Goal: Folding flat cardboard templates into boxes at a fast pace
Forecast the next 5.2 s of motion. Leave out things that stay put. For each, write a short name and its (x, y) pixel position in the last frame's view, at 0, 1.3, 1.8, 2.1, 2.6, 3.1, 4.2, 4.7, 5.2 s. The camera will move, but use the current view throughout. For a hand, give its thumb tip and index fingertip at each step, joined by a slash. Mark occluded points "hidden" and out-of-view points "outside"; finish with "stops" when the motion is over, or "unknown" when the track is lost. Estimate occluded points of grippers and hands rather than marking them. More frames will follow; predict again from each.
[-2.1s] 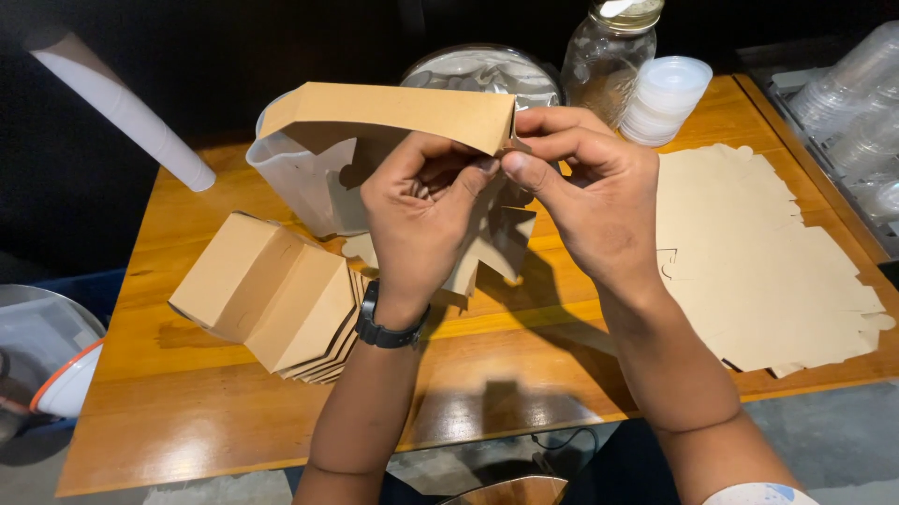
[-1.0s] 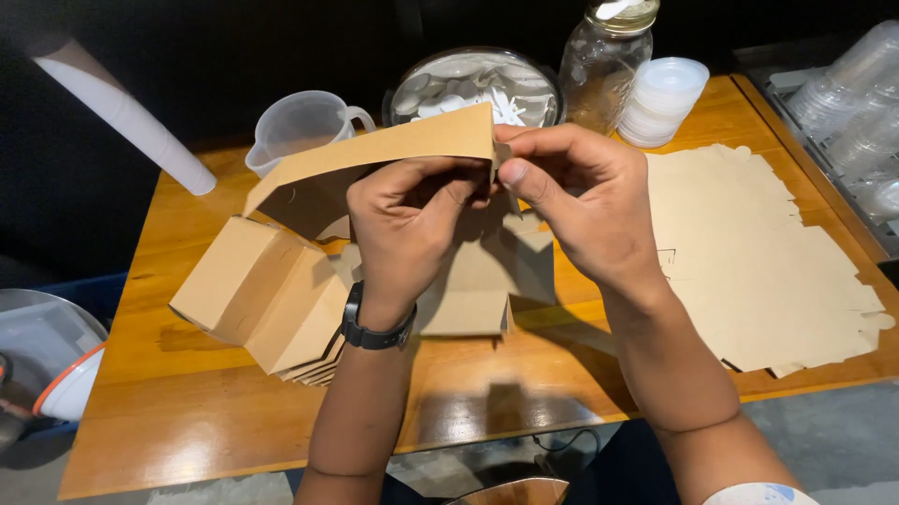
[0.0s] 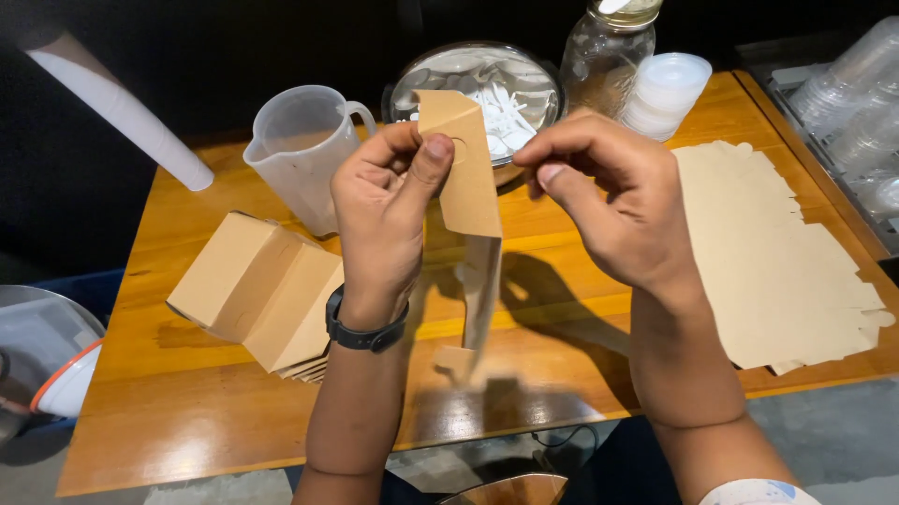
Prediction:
brown cardboard takeout box: (471, 210) (464, 158) (436, 150) (403, 147) (408, 190) (435, 153) (449, 156) (429, 161) (437, 161)
left hand: (443, 142)/(441, 135) (512, 173)/(491, 148) (500, 170)/(495, 153) (466, 164)/(478, 154) (444, 171)/(489, 168) (513, 183)/(505, 175) (500, 166)/(490, 153) (494, 166)/(480, 168) (483, 155)/(469, 144)
right hand: (547, 165)/(521, 160) (536, 182)/(505, 175) (517, 151)/(548, 108) (531, 141)/(555, 106) (527, 148)/(551, 96) (531, 141)/(561, 96) (530, 137)/(591, 100) (520, 145)/(546, 132) (509, 145)/(514, 152)

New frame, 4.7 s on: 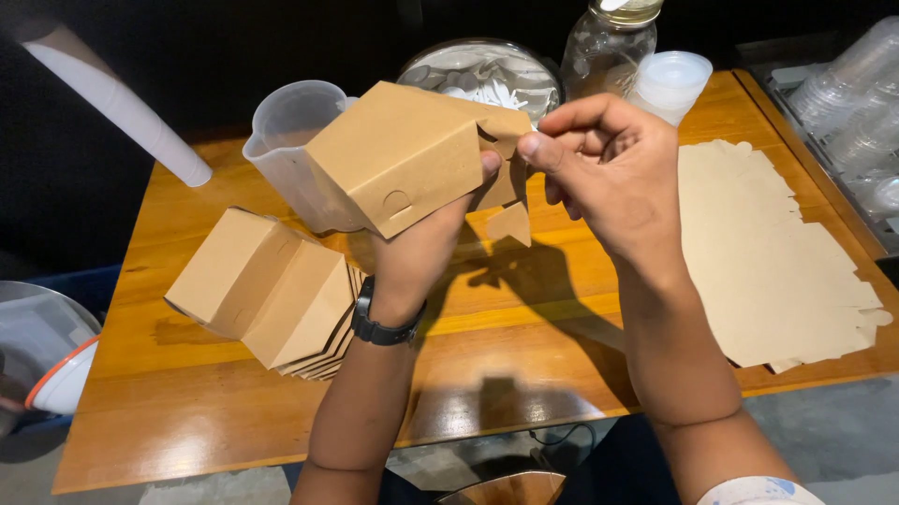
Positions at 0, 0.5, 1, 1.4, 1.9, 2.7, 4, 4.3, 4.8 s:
brown cardboard takeout box: (428, 157) (436, 157) (413, 148) (394, 139) (411, 141) (407, 149) (399, 152) (426, 147) (499, 119)
left hand: (494, 162)/(480, 164) (483, 151)/(469, 140) (458, 140)/(424, 123) (423, 122)/(410, 116) (458, 143)/(440, 132) (463, 147)/(456, 139) (465, 153)/(460, 140) (443, 151)/(438, 129) (549, 223)/(548, 182)
right hand: (520, 141)/(546, 128) (509, 141)/(514, 148) (478, 219)/(510, 189) (498, 222)/(481, 177) (491, 162)/(514, 170) (496, 148)/(536, 145) (499, 158)/(512, 167) (492, 243)/(514, 88) (578, 91)/(598, 35)

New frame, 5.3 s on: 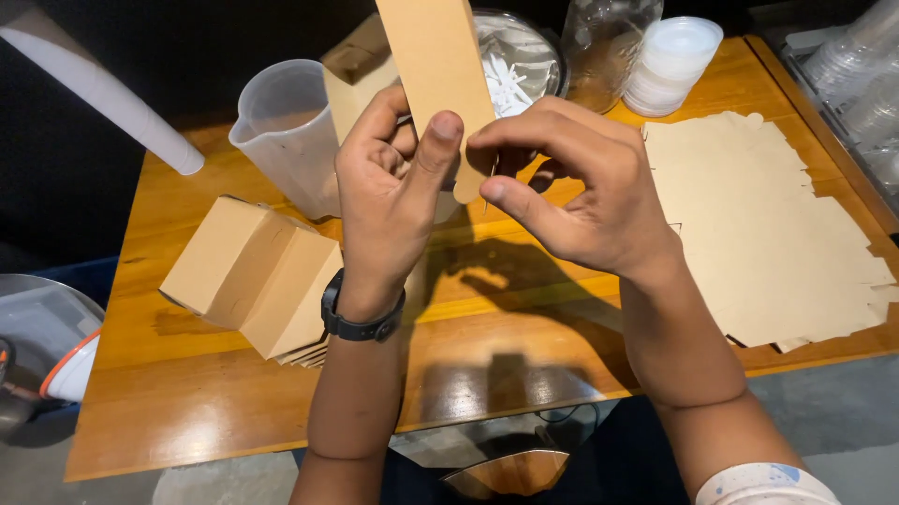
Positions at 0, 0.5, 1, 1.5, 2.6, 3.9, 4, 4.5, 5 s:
brown cardboard takeout box: (428, 84) (453, 85) (517, 137) (509, 134) (505, 160) (494, 137) (489, 137) (481, 142) (449, 136)
left hand: (454, 125)/(453, 106) (444, 132)/(448, 139) (531, 167)/(531, 169) (502, 136)/(527, 126) (494, 139)/(501, 138) (489, 133)/(479, 110) (485, 132)/(478, 112) (488, 138)/(474, 109) (434, 119)/(418, 105)
right hand: (481, 181)/(477, 150) (497, 176)/(491, 129) (575, 127)/(581, 96) (513, 120)/(548, 83) (547, 91)/(574, 99) (534, 101)/(533, 117) (532, 101)/(528, 118) (491, 142)/(522, 116) (491, 181)/(483, 126)

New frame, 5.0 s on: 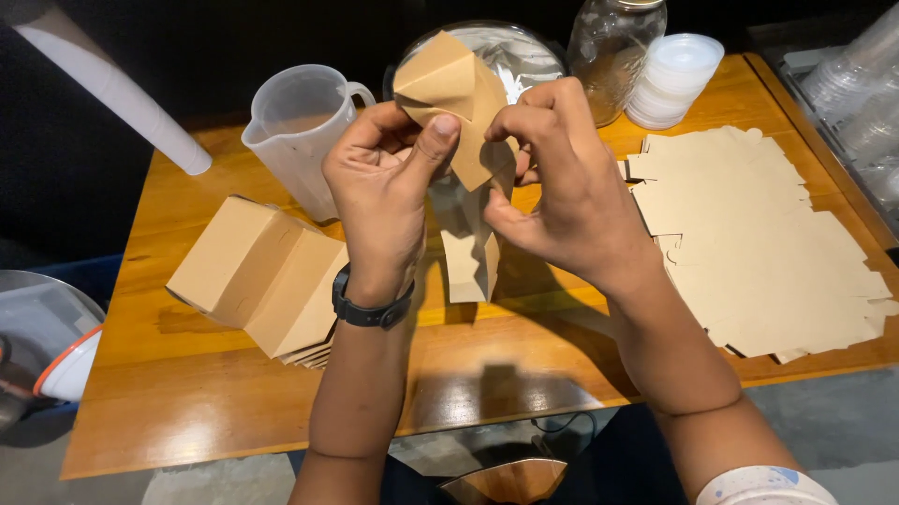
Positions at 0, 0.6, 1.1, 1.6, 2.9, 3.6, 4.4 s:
brown cardboard takeout box: (464, 140) (482, 160) (492, 163) (494, 179) (458, 140) (451, 141) (467, 151)
left hand: (450, 123)/(434, 110) (498, 146)/(486, 134) (515, 148)/(496, 142) (510, 151)/(502, 132) (477, 135)/(461, 92) (485, 145)/(455, 117) (503, 166)/(480, 122)
right hand: (503, 184)/(498, 130) (526, 129)/(554, 109) (537, 115)/(578, 103) (522, 122)/(580, 87) (506, 133)/(533, 140) (522, 127)/(528, 126) (509, 141)/(532, 146)

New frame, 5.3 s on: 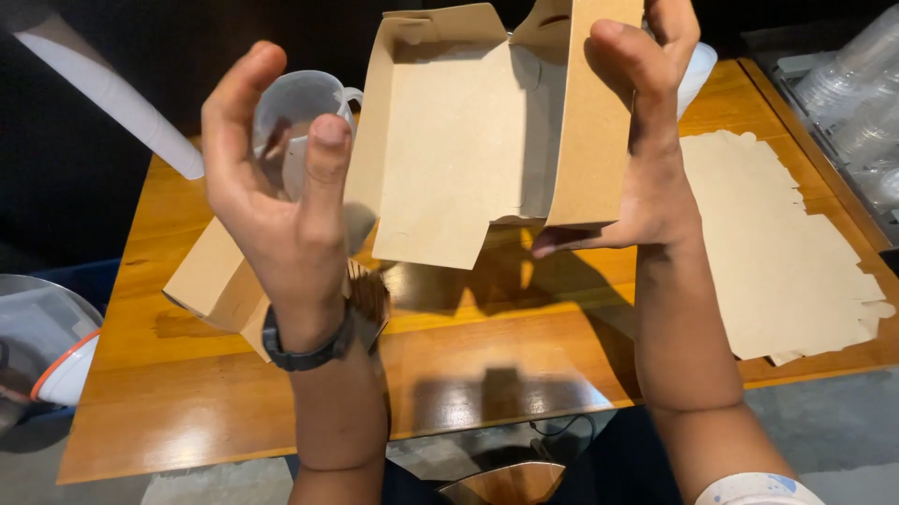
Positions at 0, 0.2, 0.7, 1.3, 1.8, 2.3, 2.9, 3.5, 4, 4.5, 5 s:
brown cardboard takeout box: (492, 133) (491, 120) (482, 142) (482, 172) (507, 119) (406, 194) (414, 205) (413, 187) (410, 188) (410, 186) (385, 197)
left hand: (341, 126)/(296, 67) (316, 125)/(336, 67) (386, 124)/(394, 157) (448, 139)/(443, 173) (525, 207)/(527, 209) (544, 251)/(552, 215) (542, 232)/(543, 191) (558, 188)/(556, 142) (533, 199)/(527, 148) (536, 187)/(523, 134) (502, 182)/(483, 125)
right hand: (533, 259)/(603, 32) (541, 248)/(621, 27) (591, 80)/(620, 8) (506, 186)/(508, 183) (562, 211)/(546, 198) (574, 155)/(575, 161) (582, 140)/(613, 112) (580, 145)/(600, 109) (575, 149)/(566, 124) (581, 144)/(578, 120) (539, 170)/(548, 157)

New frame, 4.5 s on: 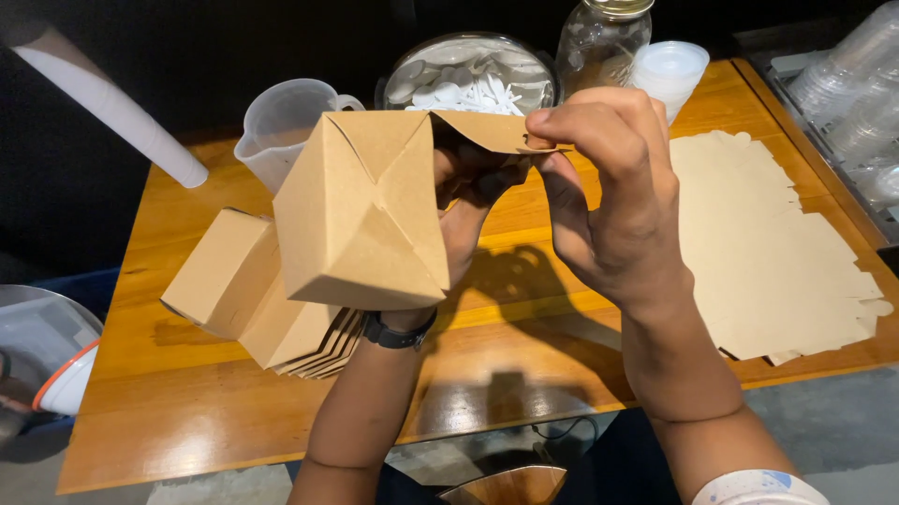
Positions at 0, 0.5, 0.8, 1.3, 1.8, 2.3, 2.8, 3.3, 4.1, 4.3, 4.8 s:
brown cardboard takeout box: (393, 189) (368, 200) (366, 215) (342, 187) (516, 143) (508, 158) (491, 152) (484, 209) (500, 251) (477, 239) (473, 209)
left hand: (520, 188)/(506, 135) (486, 184)/(466, 127) (487, 204)/(460, 153) (466, 185)/(441, 170) (376, 198)/(346, 180) (458, 198)/(438, 92) (453, 154)/(429, 112) (359, 174)/(415, 114) (455, 146)/(492, 124) (453, 150)/(477, 131) (380, 122)/(388, 105)
right hand: (559, 144)/(552, 121) (519, 170)/(526, 157) (507, 210)/(541, 139) (478, 234)/(489, 187) (630, 81)/(647, 24) (638, 61)/(661, 49) (527, 142)/(586, 65) (578, 97)/(580, 128) (514, 133)/(509, 134) (500, 141)/(511, 137) (590, 135)/(565, 85)

